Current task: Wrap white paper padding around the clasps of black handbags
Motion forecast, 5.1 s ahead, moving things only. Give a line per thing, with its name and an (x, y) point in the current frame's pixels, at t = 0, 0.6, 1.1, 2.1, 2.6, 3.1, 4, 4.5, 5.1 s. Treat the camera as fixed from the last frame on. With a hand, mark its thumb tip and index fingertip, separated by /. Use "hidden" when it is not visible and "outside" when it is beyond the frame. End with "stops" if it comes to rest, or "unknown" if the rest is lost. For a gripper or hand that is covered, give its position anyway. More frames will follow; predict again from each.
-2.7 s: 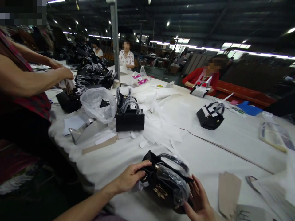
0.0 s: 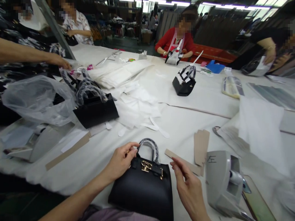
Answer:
black handbag with gold clasp: (143, 185) (140, 183) (142, 181) hidden hidden (137, 160) (139, 178) (142, 177) (145, 177)
white paper padding sheet: hidden hidden hidden (137, 117) (136, 114) (146, 120) (140, 155) (143, 159) (147, 159)
left hand: (136, 149)/(139, 146) (128, 147)/(129, 142) (127, 149)/(128, 146) unknown
right hand: (174, 166)/(172, 159) (153, 167)/(148, 162) (167, 163)/(163, 163) (153, 140)/(150, 135) (133, 120)/(129, 119) (148, 123)/(148, 128) (156, 169)/(149, 160) (157, 175)/(146, 166) (159, 176)/(147, 168)

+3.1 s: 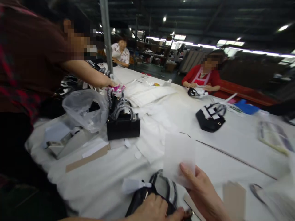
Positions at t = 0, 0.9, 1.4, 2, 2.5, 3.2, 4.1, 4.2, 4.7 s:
black handbag with gold clasp: (154, 200) outside outside outside outside outside outside outside outside
white paper padding sheet: (179, 160) (165, 198) (165, 207) (168, 207) (169, 207) (167, 208) (165, 206) (165, 206) (165, 212)
left hand: (172, 219)/(181, 209) (142, 200)/(152, 201) (150, 210)/(163, 208) outside/(171, 213) outside/(170, 216) (163, 219)/(166, 216) (163, 218)/(166, 212) (163, 219)/(166, 212) outside/(167, 215)
right hand: (181, 163)/(177, 167) outside/(177, 210) outside/(166, 214) outside/(168, 219) outside outside/(167, 217) outside/(167, 212) outside/(167, 213) outside/(164, 215)

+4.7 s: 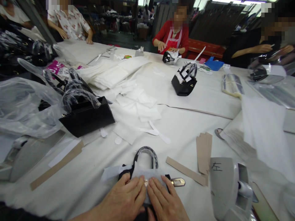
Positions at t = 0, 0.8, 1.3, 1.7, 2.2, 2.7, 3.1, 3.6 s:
black handbag with gold clasp: (145, 200) (132, 208) (132, 205) (131, 200) (129, 198) (133, 202) (145, 216) (143, 213)
white paper padding sheet: (147, 180) (142, 183) (142, 179) (143, 178) (144, 179) (146, 183) (146, 183) (149, 183)
left hand: (148, 204)/(148, 184) (130, 174)/(129, 166) (121, 165)/(120, 183) (118, 164)/(119, 180) (120, 166)/(120, 185) (129, 167)/(125, 171) (130, 179)/(125, 173) (154, 215)/(169, 192)
right hand: (151, 201)/(144, 186) (145, 186)/(132, 174) (138, 183)/(129, 173) (139, 186)/(129, 174) (130, 183)/(127, 176) (153, 175)/(146, 166) (164, 179)/(167, 164) (173, 182)/(167, 182)

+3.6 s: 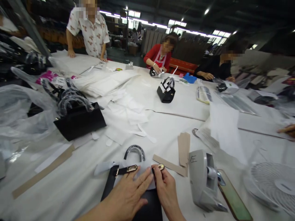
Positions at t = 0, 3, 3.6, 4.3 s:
black handbag with gold clasp: (131, 195) (121, 185) (125, 200) (127, 196)
white paper padding sheet: (137, 176) (132, 172) (134, 181) (135, 181)
left hand: (141, 198)/(153, 176) (148, 198)/(148, 184) (134, 174)/(138, 174) (133, 174)/(135, 172)

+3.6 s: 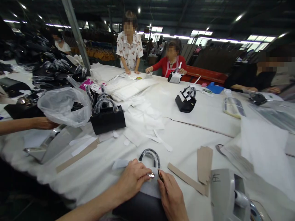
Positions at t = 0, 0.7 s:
right hand: (160, 180)/(157, 170) (155, 177)/(150, 170)

